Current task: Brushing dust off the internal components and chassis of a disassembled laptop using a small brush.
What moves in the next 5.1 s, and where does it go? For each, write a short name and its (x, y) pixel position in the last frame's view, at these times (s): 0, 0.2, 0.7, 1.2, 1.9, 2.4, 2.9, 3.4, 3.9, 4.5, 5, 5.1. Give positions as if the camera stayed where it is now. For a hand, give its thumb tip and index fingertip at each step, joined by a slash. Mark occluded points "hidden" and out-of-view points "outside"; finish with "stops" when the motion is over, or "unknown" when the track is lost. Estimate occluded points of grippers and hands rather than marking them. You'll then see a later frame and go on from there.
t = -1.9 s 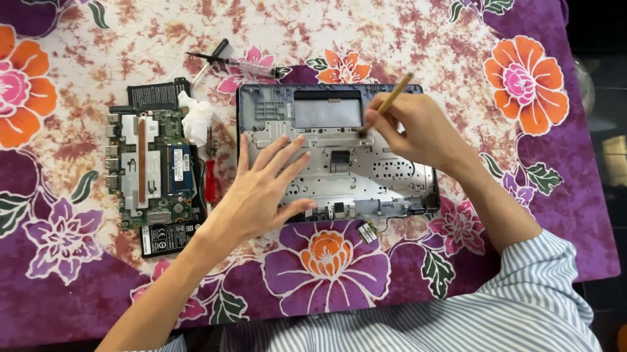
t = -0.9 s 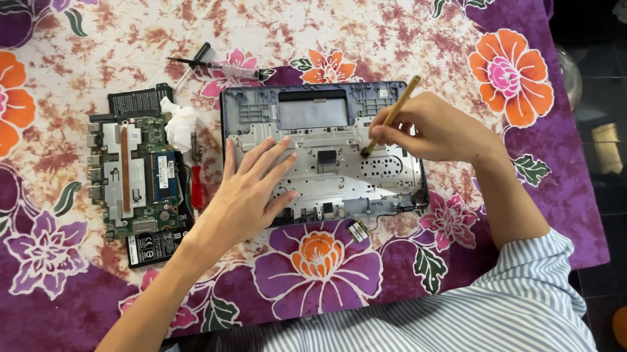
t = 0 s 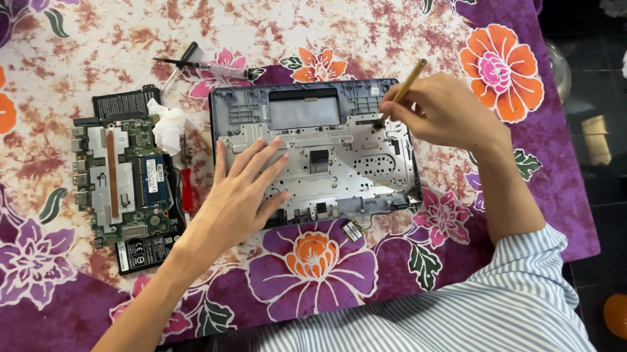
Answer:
small wooden-handled brush: (401, 94) (398, 102) (406, 97) (410, 89) (415, 92) (404, 99) (406, 108) (415, 113) (415, 129) (403, 132) (377, 142) (376, 148)
left hand: (288, 193)/(289, 157) (288, 194)/(289, 157) (289, 194)/(289, 157) (290, 195)/(290, 157) (291, 199)/(291, 158) (292, 199)/(291, 159) (293, 198)/(290, 157) (293, 198)/(290, 156) (293, 198)/(290, 155) (293, 197)/(290, 155) (283, 183)/(275, 147) (274, 174)/(267, 142)
right hand: (382, 107)/(389, 116) (377, 117)/(386, 126) (390, 110)/(398, 122) (391, 103)/(400, 121) (396, 106)/(408, 125) (382, 113)/(395, 130) (391, 124)/(388, 125) (401, 129)/(397, 132) (406, 147)/(417, 160) (390, 150)/(378, 156) (364, 160)/(354, 166) (364, 167)/(350, 170)

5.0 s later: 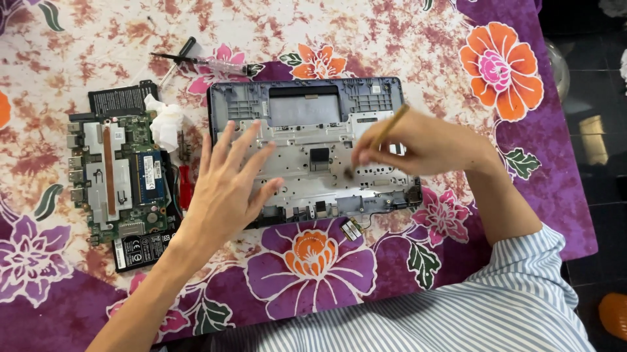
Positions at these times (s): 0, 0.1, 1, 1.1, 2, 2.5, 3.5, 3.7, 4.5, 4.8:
small wooden-handled brush: (377, 141) (376, 146) (375, 157) (374, 146) (370, 159) (367, 127) (363, 110) (366, 102) (336, 113) (338, 114)
left hand: (281, 181)/(273, 145) (272, 172)/(265, 139) (260, 166)/(260, 141) stops
right hand: (364, 159)/(354, 165) (364, 165)/(349, 169) (354, 176)/(345, 181) (355, 158)/(346, 160) (348, 167)/(346, 171) (351, 143)/(345, 150) (345, 124)/(353, 135) (354, 113)/(365, 121) (320, 131)/(319, 138) (322, 128)/(322, 134)

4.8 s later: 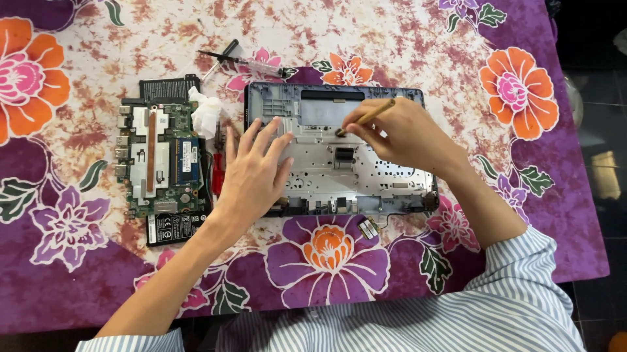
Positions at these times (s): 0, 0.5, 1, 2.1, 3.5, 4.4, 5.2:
small wooden-handled brush: (365, 117) (368, 119) (352, 110) (315, 108) (311, 100) (265, 117) (278, 112)
left hand: (290, 160)/(291, 136) (290, 160)/(291, 137) (289, 158)/(290, 136) (287, 160)/(267, 109) (273, 155)/(260, 113) (245, 149)/(248, 98) (243, 150)/(248, 101)
right hand: (349, 130)/(348, 135) (348, 131)/(353, 138) (334, 123)/(334, 130) (299, 118)/(294, 120) (296, 115)/(298, 113) (255, 127)/(257, 127) (270, 126)/(283, 130)

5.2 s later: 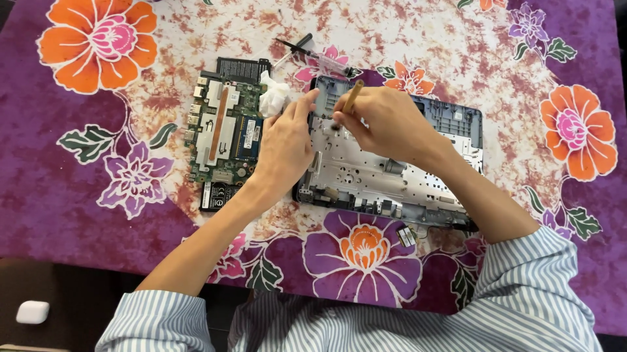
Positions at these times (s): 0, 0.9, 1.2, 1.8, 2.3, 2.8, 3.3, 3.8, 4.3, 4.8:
small wooden-handled brush: (348, 105) (378, 109) (383, 115) (360, 127) (343, 118) (337, 133) (341, 119) (340, 126) (340, 128) (336, 152)
left hand: (300, 136)/(318, 91) (313, 135)/(323, 97) (316, 138)/(323, 105) (302, 133)/(322, 109) (295, 139)/(321, 108) (296, 140)/(321, 107) (296, 139)/(321, 107) (297, 140)/(322, 106) (299, 140)/(322, 106) (302, 139)/(321, 107)
right hand: (337, 116)/(348, 123) (358, 122)/(358, 128) (365, 127)/(367, 133) (340, 143)/(340, 147) (329, 133)/(330, 138) (326, 149)/(325, 158) (325, 130)/(329, 136) (325, 143)/(327, 151) (324, 144)/(323, 150) (326, 168)/(318, 174)

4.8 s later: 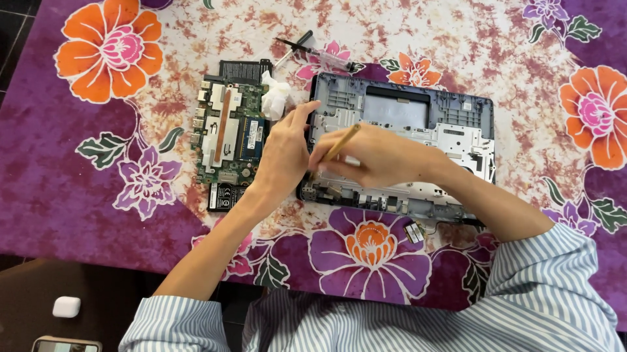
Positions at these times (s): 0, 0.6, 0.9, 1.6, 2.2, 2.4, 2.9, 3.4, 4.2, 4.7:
small wooden-handled brush: (333, 151) (358, 147) (363, 151) (372, 135) (383, 136) (392, 130) (404, 126) (394, 148) (416, 162) (409, 162)
left hand: (304, 138)/(321, 106) (308, 137)/(324, 117) (312, 138)/(325, 116) stops
right hand: (324, 167)/(316, 173) (346, 164)/(341, 169) (350, 170)/(346, 176) (360, 156)/(354, 162) (370, 158)/(378, 164) (379, 147)/(390, 155) (394, 138)/(403, 147) (390, 162)/(399, 173) (410, 181)/(405, 190) (407, 176)/(403, 185)

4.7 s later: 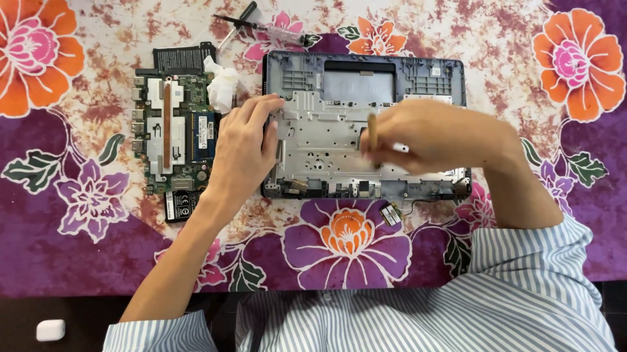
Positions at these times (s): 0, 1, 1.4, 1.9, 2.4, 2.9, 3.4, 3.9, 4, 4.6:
small wooden-handled brush: (373, 143) (347, 156) (338, 161) (328, 172) (319, 177) (323, 164) (344, 158) (348, 167) (352, 165) (351, 181)
right hand: (373, 158)/(369, 168) (333, 172)/(323, 173) (323, 178)/(321, 183) (304, 185)/(296, 186) (294, 192)/(286, 193) (305, 181)/(293, 181) (334, 172)/(336, 176) (337, 179)/(341, 184) (344, 180)/(349, 185) (341, 195)/(344, 204)

